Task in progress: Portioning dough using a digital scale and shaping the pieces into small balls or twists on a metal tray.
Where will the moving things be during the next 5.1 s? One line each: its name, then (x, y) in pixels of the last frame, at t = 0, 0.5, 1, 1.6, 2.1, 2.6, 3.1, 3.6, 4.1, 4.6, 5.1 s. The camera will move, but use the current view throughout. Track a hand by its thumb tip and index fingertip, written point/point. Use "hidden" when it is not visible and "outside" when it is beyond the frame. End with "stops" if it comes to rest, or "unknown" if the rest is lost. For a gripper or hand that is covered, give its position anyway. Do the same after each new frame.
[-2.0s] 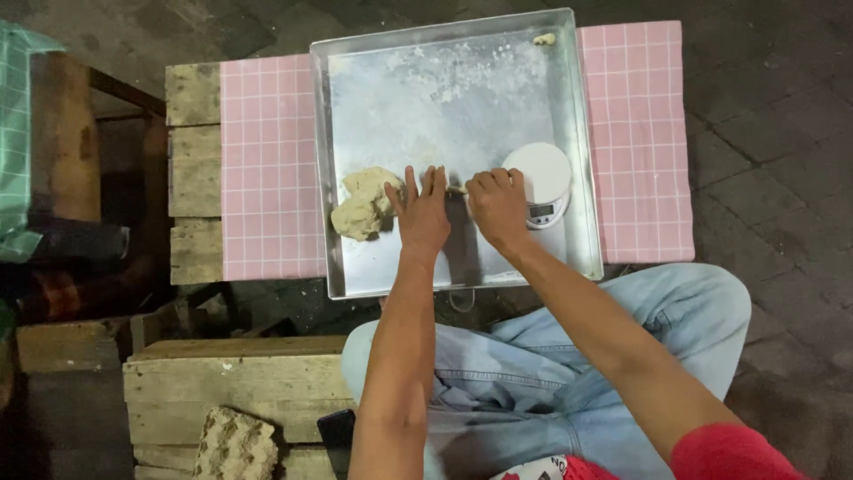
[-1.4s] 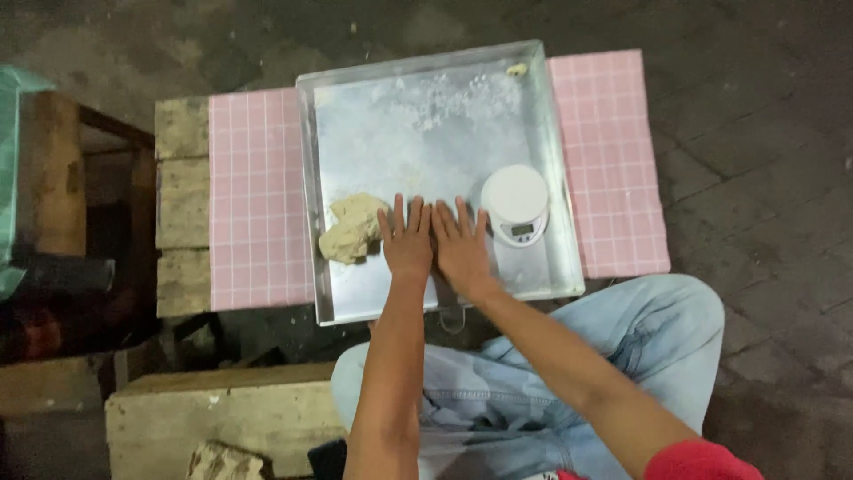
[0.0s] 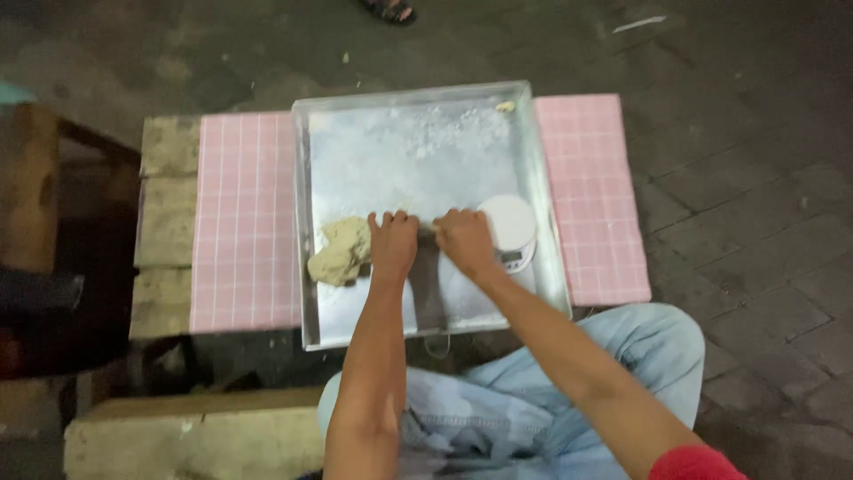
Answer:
thin strip of dough: (426, 225) (428, 229) (424, 238) (428, 241) (431, 245) (433, 244) (433, 246) (434, 249) (437, 253) (437, 222) (460, 213)
left hand: (407, 229)/(413, 227) (403, 233)/(407, 227) (398, 230)/(399, 233) (421, 257)/(419, 224) (425, 274)/(418, 246) (421, 284)/(416, 248) (430, 271)/(425, 242) (425, 278)/(422, 251) (421, 258)/(423, 256) (435, 228)/(433, 231) (461, 220)/(457, 204)
right hand: (442, 229)/(436, 224) (443, 230)/(440, 224) (445, 230)/(439, 225) (441, 252)/(428, 218) (443, 270)/(441, 239) (448, 267)/(446, 240) (440, 265)/(432, 236) (447, 278)/(443, 248) (467, 263)/(463, 253) (463, 230)/(459, 235) (469, 208)/(465, 209)

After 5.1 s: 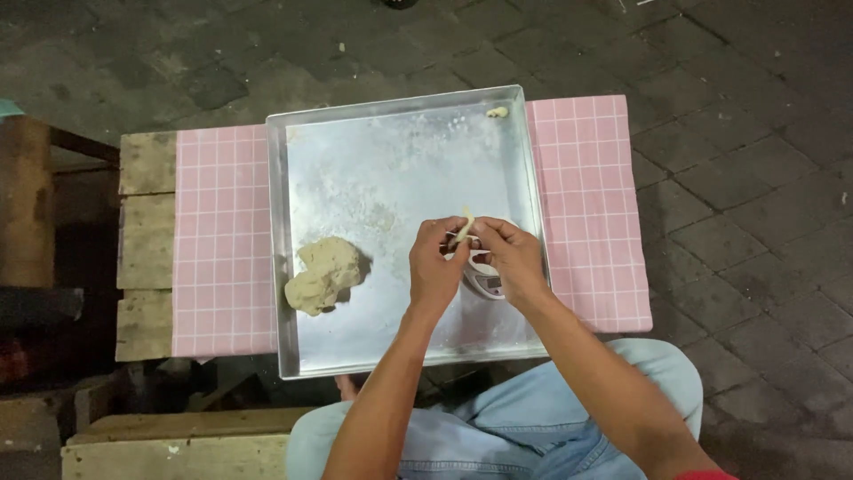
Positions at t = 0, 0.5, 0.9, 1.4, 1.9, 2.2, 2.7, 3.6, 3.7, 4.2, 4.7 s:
thin strip of dough: (465, 229) (471, 223) (464, 224) (463, 225) (475, 222) (470, 226) (468, 226) (464, 230) (466, 232) (472, 231) (507, 119)
left hand: (467, 239)/(462, 220) (469, 234)/(460, 206) (470, 230)/(452, 201) (464, 226)/(461, 215) (468, 230)/(468, 213) (470, 229)/(465, 209) (459, 222)/(461, 217) (459, 226)/(456, 208) (455, 227)/(455, 209) (458, 225)/(458, 213) (449, 219)/(449, 204)
right hand: (476, 224)/(473, 222) (481, 223)/(484, 220) (478, 229)/(474, 229) (474, 232)/(474, 223) (483, 223)/(483, 220) (480, 228)/(478, 223) (473, 234)/(477, 221) (475, 236)/(473, 219) (474, 238)/(477, 215) (472, 238)/(472, 219) (508, 125)/(502, 112)

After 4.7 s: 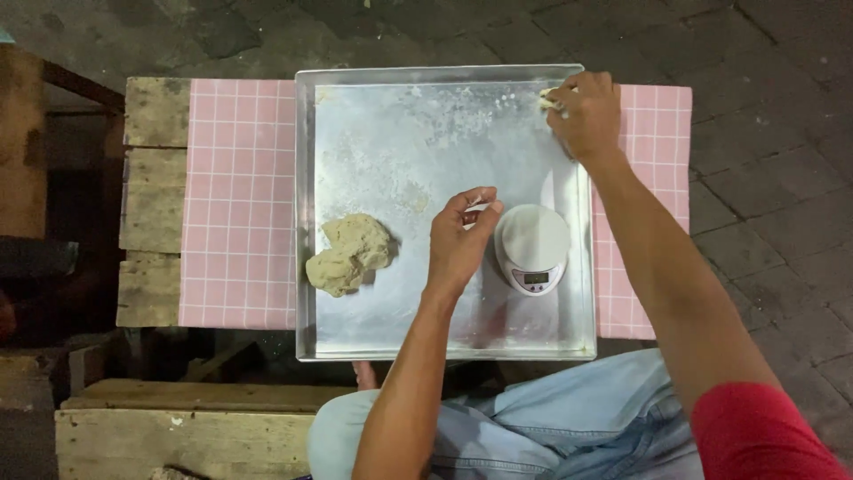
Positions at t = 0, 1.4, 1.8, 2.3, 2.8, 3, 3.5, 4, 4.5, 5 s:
left hand: (494, 211)/(492, 194) (555, 237)/(544, 197) outside outside (673, 397)/(725, 399) (773, 454)/(837, 415) outside (802, 358)/(752, 243) (394, 258)/(361, 189) (380, 232)/(365, 201)
right hand: (553, 111)/(549, 95) (620, 147)/(632, 122) (620, 249)/(626, 231) (628, 247)/(652, 220) (642, 249)/(675, 228) (650, 247)/(686, 226) (656, 245)/(689, 228) (707, 255)/(761, 229) (628, 223)/(643, 207) (634, 244)/(642, 226)

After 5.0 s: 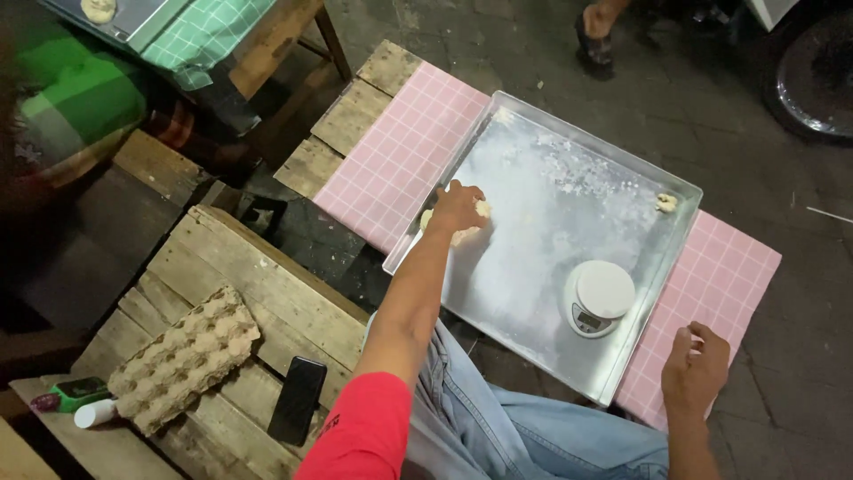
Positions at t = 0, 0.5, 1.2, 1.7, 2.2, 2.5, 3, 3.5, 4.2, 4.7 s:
large lump of dough: (456, 217) (458, 214) (563, 220) (618, 279) (615, 300) (615, 309) (615, 283) (632, 307) (609, 314) (607, 283)
left hand: (478, 226)/(481, 200) (465, 231)/(474, 199) (568, 227)/(548, 179) (627, 294)/(622, 236) (616, 252)/(611, 269) (629, 273)/(589, 249) (624, 296)/(610, 265) (658, 316)/(627, 264) (637, 323)/(643, 283) (613, 257)/(595, 240)
right hand: (682, 335)/(693, 327) (680, 332)/(691, 327) (631, 280)/(607, 261) (637, 286)/(608, 276) (622, 293)/(651, 279) (645, 304)/(627, 288) (652, 290)/(635, 275) (672, 315)/(642, 294) (626, 308)/(591, 288) (623, 304)/(689, 302)

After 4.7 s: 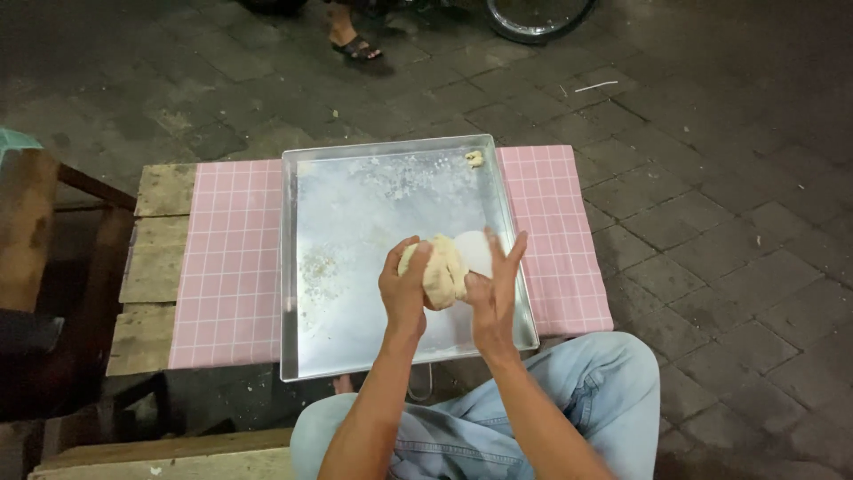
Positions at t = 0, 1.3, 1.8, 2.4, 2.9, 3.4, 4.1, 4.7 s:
large lump of dough: (436, 272) (458, 279) (443, 280) (464, 306) (456, 294) (451, 305) (439, 279) (316, 274)
left hand: (433, 242)/(417, 235) (446, 240)/(441, 221) (428, 238)/(440, 247) (442, 273)/(440, 256) (439, 281)/(428, 251) (442, 274)/(451, 274) (458, 277)/(422, 248) (321, 258)/(286, 250)
right hand: (461, 276)/(507, 234) (497, 241)/(460, 241) (442, 261)/(459, 251) (497, 279)/(480, 272) (494, 273)/(474, 264) (488, 267)/(455, 264) (478, 261)/(458, 259) (432, 317)/(438, 301)

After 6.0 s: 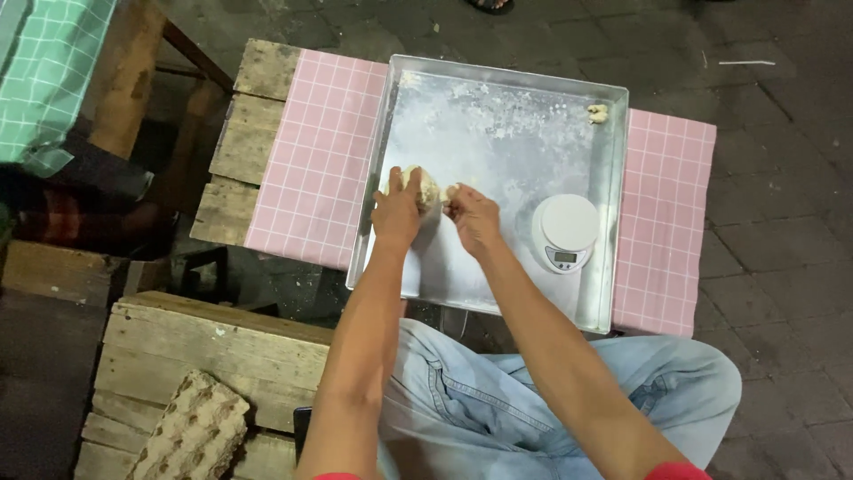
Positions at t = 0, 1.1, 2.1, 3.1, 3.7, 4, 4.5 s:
small round piece of dough: (450, 193) (536, 232) (574, 219) hidden hidden hidden (575, 210)
left hand: (411, 213)/(417, 173) (535, 235)/(535, 226) (521, 184)/(509, 165) (531, 184)/(538, 159) (541, 226)/(553, 211) (519, 199)/(520, 175) (509, 174)/(487, 145)
right hand: (446, 195)/(449, 189) (549, 238)/(548, 225) (565, 223)/(576, 212) (554, 227)/(555, 185) (560, 245)/(575, 204) (545, 245)/(547, 214) (583, 219)/(586, 202)

